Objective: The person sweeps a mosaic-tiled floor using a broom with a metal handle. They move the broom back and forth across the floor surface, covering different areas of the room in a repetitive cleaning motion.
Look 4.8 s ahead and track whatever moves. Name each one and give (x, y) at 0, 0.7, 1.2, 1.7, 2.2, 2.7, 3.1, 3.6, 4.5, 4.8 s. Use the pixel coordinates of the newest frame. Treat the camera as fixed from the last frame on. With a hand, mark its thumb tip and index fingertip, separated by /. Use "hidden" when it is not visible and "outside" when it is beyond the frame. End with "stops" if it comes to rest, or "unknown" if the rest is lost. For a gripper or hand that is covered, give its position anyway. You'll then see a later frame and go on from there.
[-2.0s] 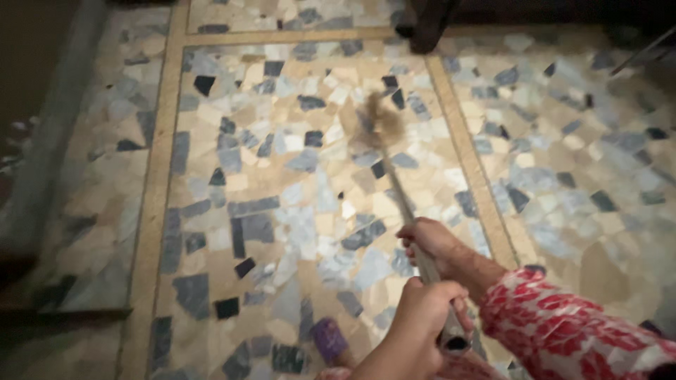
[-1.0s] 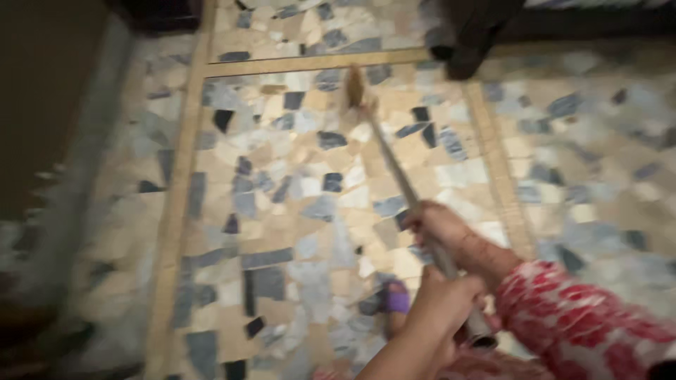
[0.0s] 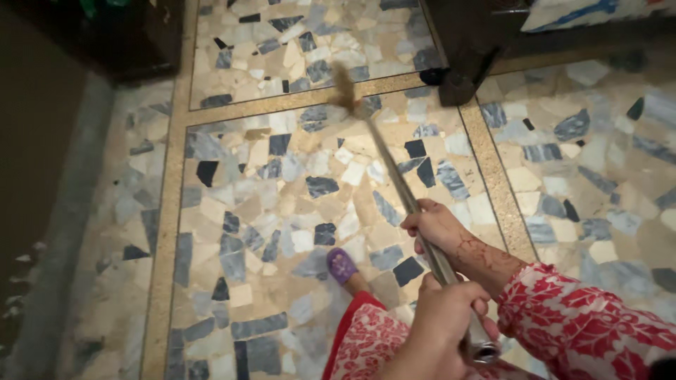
broom with metal handle: (397, 179) (371, 83) (331, 39) (293, 54) (342, 58) (318, 124) (309, 236) (258, 190) (225, 40) (193, 42)
left hand: (484, 289)/(461, 280) (374, 133)/(366, 137) (372, 64)/(373, 72) (375, 41)/(373, 44) (381, 81)/(378, 87) (386, 118)/(390, 120) (383, 151)/(387, 152) (355, 161)/(357, 164) (247, 52)/(248, 56) (234, 40)/(236, 45)
right hand: (406, 222)/(409, 210) (365, 125)/(369, 130) (344, 80)/(347, 81) (317, 82)/(317, 84) (336, 101)/(342, 102) (334, 152)/(340, 151) (335, 229)/(331, 224) (281, 200)/(292, 197) (240, 82)/(244, 82) (213, 81)/(219, 78)

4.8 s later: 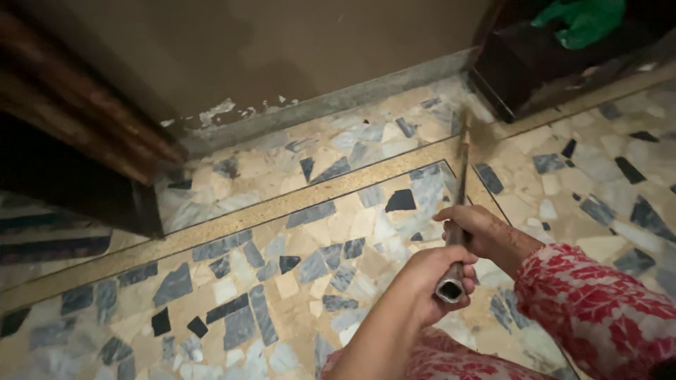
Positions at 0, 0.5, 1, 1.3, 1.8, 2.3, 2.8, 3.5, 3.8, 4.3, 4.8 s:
broom with metal handle: (461, 190) (385, 195) (316, 241) (260, 311) outside outside outside outside outside outside outside
left hand: (472, 257)/(466, 261) (438, 266)/(442, 269) (397, 305)/(398, 307) (362, 372)/(362, 371) outside outside outside outside outside outside outside
right hand: (436, 215)/(444, 219) (387, 224)/(395, 227) (339, 269)/(348, 269) (298, 328)/(311, 324) outside outside outside outside outside outside outside

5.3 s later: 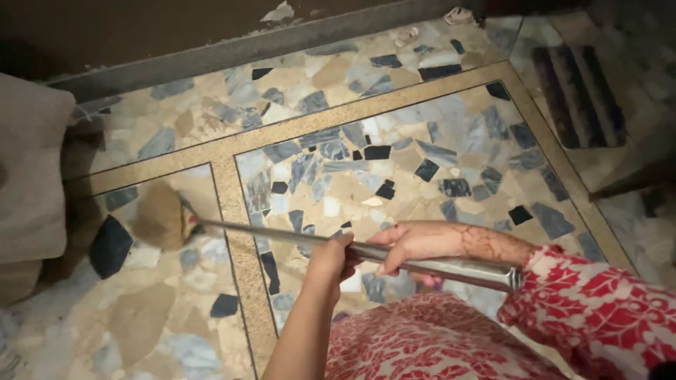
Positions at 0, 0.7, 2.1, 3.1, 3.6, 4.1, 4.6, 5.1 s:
broom with metal handle: (280, 235) (348, 200) (411, 181) (291, 194) (268, 78) (306, 25) (279, 46) (330, 55)
left hand: (345, 237)/(350, 249) (378, 203)/(381, 212) (433, 191)/(432, 198) (327, 187)/(329, 190) (334, 95)/(319, 94) (347, 62)/(338, 68) (331, 79)/(322, 84) (368, 102)/(366, 112)
right hand: (384, 274)/(358, 258) (540, 236)/(481, 210) (573, 185)/(543, 184) (434, 160)/(412, 156) (373, 84)/(368, 76) (394, 79)/(394, 59) (368, 74)/(364, 73) (393, 109)/(385, 104)

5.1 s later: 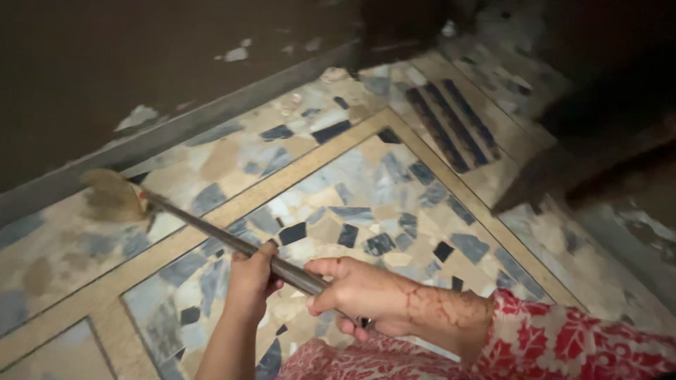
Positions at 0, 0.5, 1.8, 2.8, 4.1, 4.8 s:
broom with metal handle: (211, 231) (341, 173) (438, 82) outside (503, 53) (457, 108)
small pale pink sandal: (290, 103) (290, 103) (290, 103) outside outside outside
left hand: (276, 245)/(278, 253) (366, 207)/(345, 209) (411, 132)/(398, 111) (506, 57)/(499, 48) (459, 94)/(454, 83) (410, 141)/(397, 146)
right hand: (314, 307)/(300, 278) (430, 279)/(397, 235) (597, 47)/(546, 51) outside (650, 20)/(634, 18) (605, 63)/(596, 60)

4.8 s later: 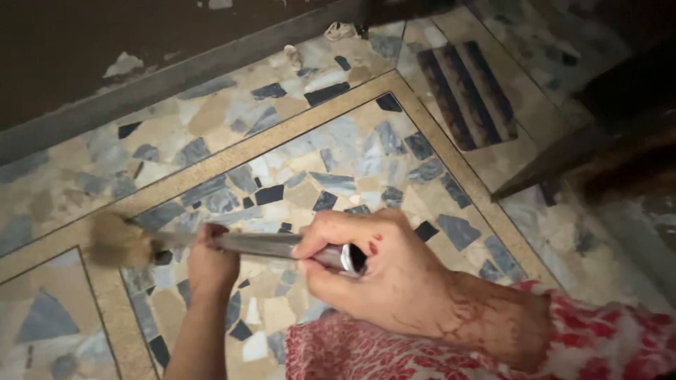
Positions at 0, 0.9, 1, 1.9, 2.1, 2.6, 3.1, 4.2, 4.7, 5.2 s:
broom with metal handle: (211, 242) (253, 220) (254, 223) (243, 254) (245, 222) (238, 265) (250, 213) (254, 182) (252, 299) (287, 297)
left hand: (237, 233)/(225, 235) (260, 220)/(258, 211) (270, 220)/(259, 212) (275, 254)/(272, 243) (282, 231)/(280, 225) (286, 251)/(290, 256) (300, 223)/(295, 226) (303, 207)/(296, 212) (302, 269)/(280, 285) (323, 277)/(307, 281)
right hand: (309, 270)/(305, 256) (381, 242)/(371, 235) (396, 237)/(374, 223) (396, 275)/(383, 244) (398, 271)/(385, 243) (392, 291)/(360, 268) (375, 291)/(345, 241) (367, 300)/(347, 242) (419, 299)/(370, 271) (443, 331)/(393, 298)

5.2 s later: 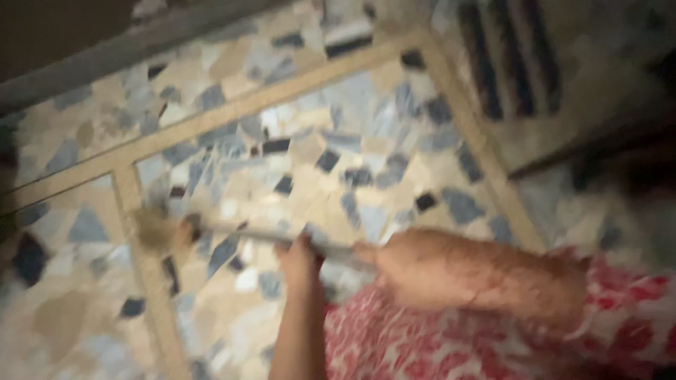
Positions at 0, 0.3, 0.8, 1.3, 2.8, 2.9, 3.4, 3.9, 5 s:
broom with metal handle: (264, 237) (260, 208) (137, 355) (147, 370) outside outside (108, 317) (129, 358) (132, 293)
left hand: (306, 232)/(291, 233) (309, 218)/(292, 216) (213, 307)/(189, 328) (218, 319)/(204, 333) (187, 343)/(173, 353) (181, 340)/(170, 350) (201, 289)/(194, 288) (185, 323)/(198, 322) (227, 267)/(199, 275)
right hand: (391, 286)/(355, 252) (404, 315)/(360, 250) (285, 356)/(248, 324) (255, 374)/(227, 357) outside/(182, 371) outside/(177, 360) (259, 339)/(220, 307) (249, 330)/(250, 315) (304, 313)/(263, 275)

